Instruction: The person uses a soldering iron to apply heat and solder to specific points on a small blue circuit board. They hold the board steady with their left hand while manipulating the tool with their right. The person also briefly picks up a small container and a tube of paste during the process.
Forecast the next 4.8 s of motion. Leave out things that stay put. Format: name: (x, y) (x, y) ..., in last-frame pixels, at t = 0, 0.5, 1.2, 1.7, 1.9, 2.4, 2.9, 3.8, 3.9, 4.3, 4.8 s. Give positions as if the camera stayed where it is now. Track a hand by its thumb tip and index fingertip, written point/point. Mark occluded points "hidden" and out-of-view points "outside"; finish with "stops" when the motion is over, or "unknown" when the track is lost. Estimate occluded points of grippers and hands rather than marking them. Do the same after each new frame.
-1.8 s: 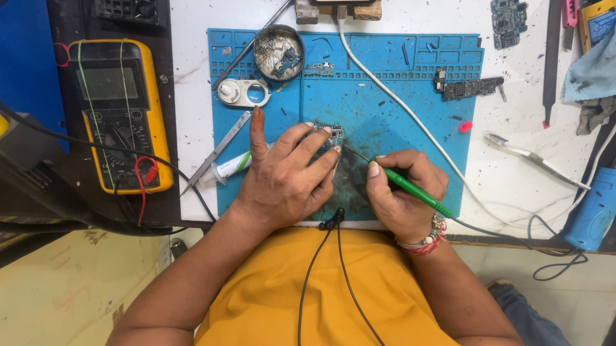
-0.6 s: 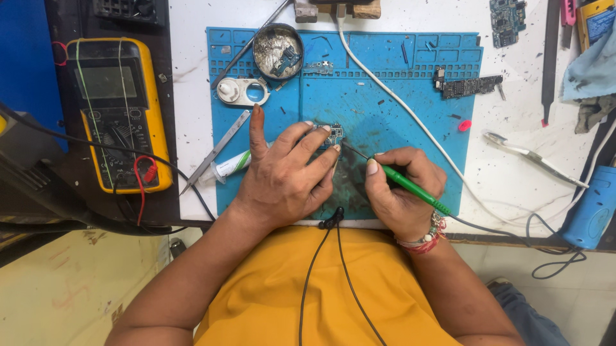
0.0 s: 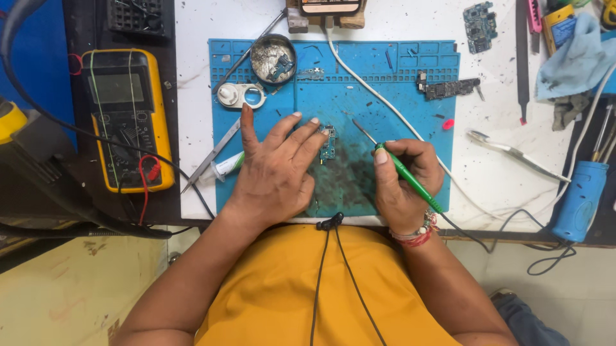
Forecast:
green soldering iron: (399, 166) (411, 160) (402, 164) (369, 154) (368, 151) (378, 159) (388, 150) (388, 151) (388, 154) (377, 158) (373, 157)
small blue circuit board with long thin arm: (327, 143) (340, 154) (329, 145) stops
left hand: (306, 171)/(324, 134) (314, 186)/(330, 139) (321, 177)/(315, 153) (338, 207)/(339, 189) (330, 196)/(328, 184) (312, 164)/(303, 139) (321, 167)/(308, 146) stops
right hand: (384, 151)/(394, 147) (399, 149)/(406, 130) (379, 147)/(382, 133) (344, 152)/(357, 123) (343, 153)/(357, 120) (360, 150)/(368, 122) (367, 142)/(369, 131) (368, 141)/(370, 135) (368, 143)/(370, 139) (355, 146)/(358, 146) (348, 145)/(352, 144)

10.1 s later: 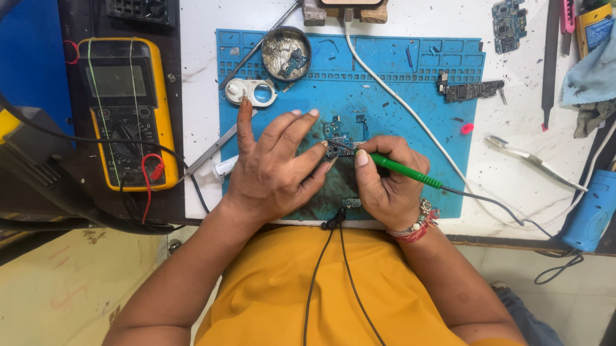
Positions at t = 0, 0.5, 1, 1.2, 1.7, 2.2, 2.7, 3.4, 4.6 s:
green soldering iron: (388, 164) (390, 164) (390, 163) (389, 163) (388, 163) (388, 163) (404, 156) (521, 96) (416, 133)
left hand: (328, 166)/(320, 150) (328, 166)/(321, 149) (328, 166)/(321, 148) (329, 166)/(321, 149) (328, 165)/(320, 149) (328, 166)/(322, 148) (325, 166)/(317, 147) (320, 170)/(317, 162) (319, 174)/(313, 166)
right hand: (363, 149)/(366, 146) (364, 149)/(367, 147) (363, 148)/(367, 147) (362, 148)/(367, 146) (362, 148)/(366, 145) (363, 148)/(367, 145) (378, 143)/(381, 138) (511, 76)/(483, 72) (386, 130)/(387, 132)

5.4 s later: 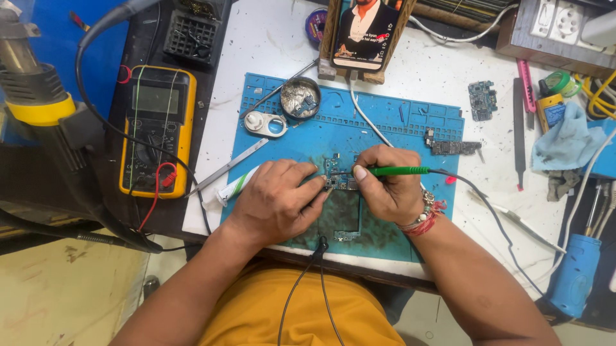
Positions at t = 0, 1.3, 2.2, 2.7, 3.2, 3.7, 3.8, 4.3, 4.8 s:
small blue circuit board with long thin arm: (341, 181) (341, 177) (343, 178) (344, 177) (343, 172) (340, 170) stops
left hand: (323, 196)/(321, 180) (342, 276)/(312, 255) (328, 198)/(327, 180) (328, 197)/(328, 178) (326, 190)/(325, 172) stops

